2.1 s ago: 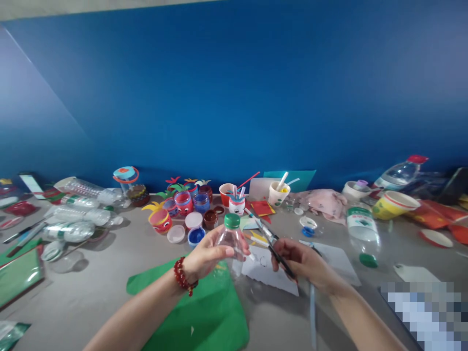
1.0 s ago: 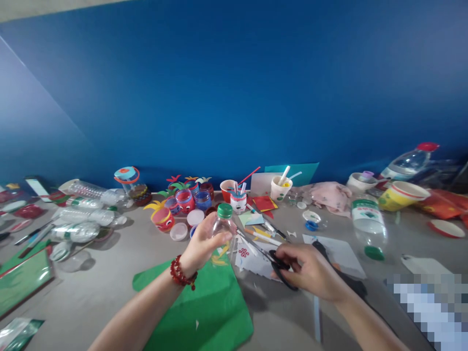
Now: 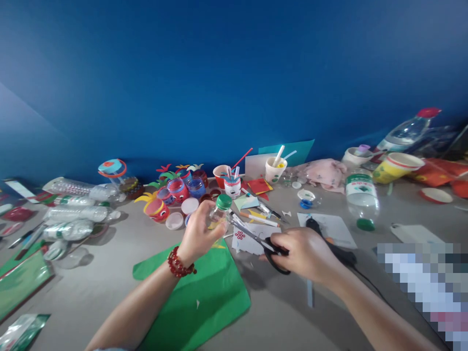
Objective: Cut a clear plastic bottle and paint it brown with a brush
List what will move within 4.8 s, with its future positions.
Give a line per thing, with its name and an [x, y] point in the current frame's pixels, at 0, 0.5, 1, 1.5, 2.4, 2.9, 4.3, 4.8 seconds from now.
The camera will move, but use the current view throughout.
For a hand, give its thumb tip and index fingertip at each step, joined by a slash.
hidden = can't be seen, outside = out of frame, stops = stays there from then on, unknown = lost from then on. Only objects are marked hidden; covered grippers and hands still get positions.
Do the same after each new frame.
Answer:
clear plastic bottle with green cap: [218, 221] [219, 222] [218, 226] [217, 224] [204, 217] [215, 220] [220, 226] [219, 220]
left hand: [226, 222]/[222, 212] [229, 225]/[224, 214] [228, 233]/[231, 222] [228, 230]/[227, 221] [212, 220]/[217, 213] [223, 225]/[226, 215] [227, 236]/[228, 223] [230, 249]/[224, 199]
right hand: [265, 252]/[284, 256] [277, 248]/[290, 254] [269, 257]/[292, 258] [274, 248]/[291, 255] [258, 256]/[282, 258] [258, 256]/[282, 258] [268, 252]/[287, 257] [266, 248]/[287, 254]

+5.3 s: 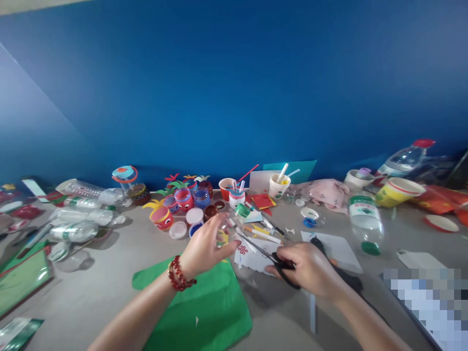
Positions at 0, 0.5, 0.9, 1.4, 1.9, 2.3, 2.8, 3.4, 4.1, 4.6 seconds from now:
clear plastic bottle with green cap: [230, 229] [231, 231] [232, 234] [231, 236] [232, 236] [233, 234] [234, 234] [234, 235] stops
black-handled scissors: [269, 256] [274, 265] [275, 268] [268, 268] [268, 268] [267, 267] stops
left hand: [237, 241]/[232, 216] [243, 249]/[234, 223] [242, 250]/[232, 225] [239, 252]/[230, 228] [239, 255]/[232, 228] [238, 252]/[230, 226] [240, 251]/[233, 224] [244, 252]/[233, 224] [240, 258]/[235, 228] [242, 257]/[233, 226]
right hand: [268, 264]/[291, 271] [267, 280]/[291, 279] [267, 279]/[295, 284] [261, 284]/[286, 283] [259, 283]/[287, 281] [256, 281]/[285, 281] [257, 281]/[288, 279] [258, 277]/[288, 274] [255, 282]/[285, 278] [255, 278]/[287, 276]

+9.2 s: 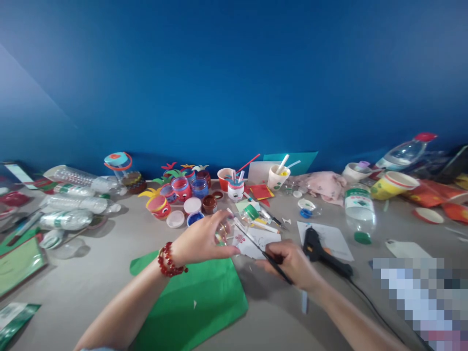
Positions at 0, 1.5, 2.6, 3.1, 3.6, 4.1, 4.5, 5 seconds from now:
left hand: [238, 251]/[233, 219] [237, 248]/[231, 217] [246, 246]/[235, 220] [247, 246]/[234, 220] [245, 246]/[233, 219] [242, 244]/[230, 217] stops

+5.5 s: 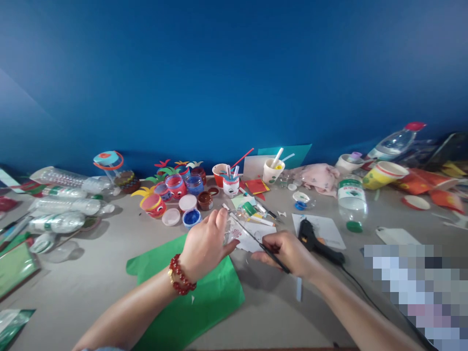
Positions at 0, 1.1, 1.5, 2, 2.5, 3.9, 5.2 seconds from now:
left hand: [235, 236]/[225, 212] [236, 246]/[231, 213] [236, 247]/[232, 218] [241, 250]/[236, 222] [243, 239]/[233, 217] [243, 239]/[234, 217] [236, 244]/[227, 214]
right hand: [250, 256]/[277, 257] [253, 262]/[283, 258] [257, 267]/[285, 260] [266, 267]/[285, 263] [260, 259]/[282, 254] [258, 256]/[281, 256] [251, 260]/[282, 254]

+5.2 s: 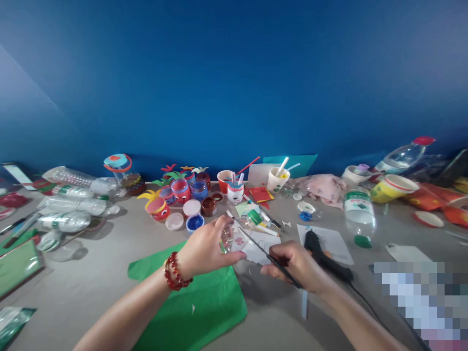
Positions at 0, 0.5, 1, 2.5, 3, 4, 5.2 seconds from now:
left hand: [241, 253]/[232, 222] [241, 250]/[231, 219] [239, 255]/[231, 224] [241, 255]/[233, 225] [244, 253]/[233, 224] [245, 257]/[241, 231] [238, 249]/[231, 219]

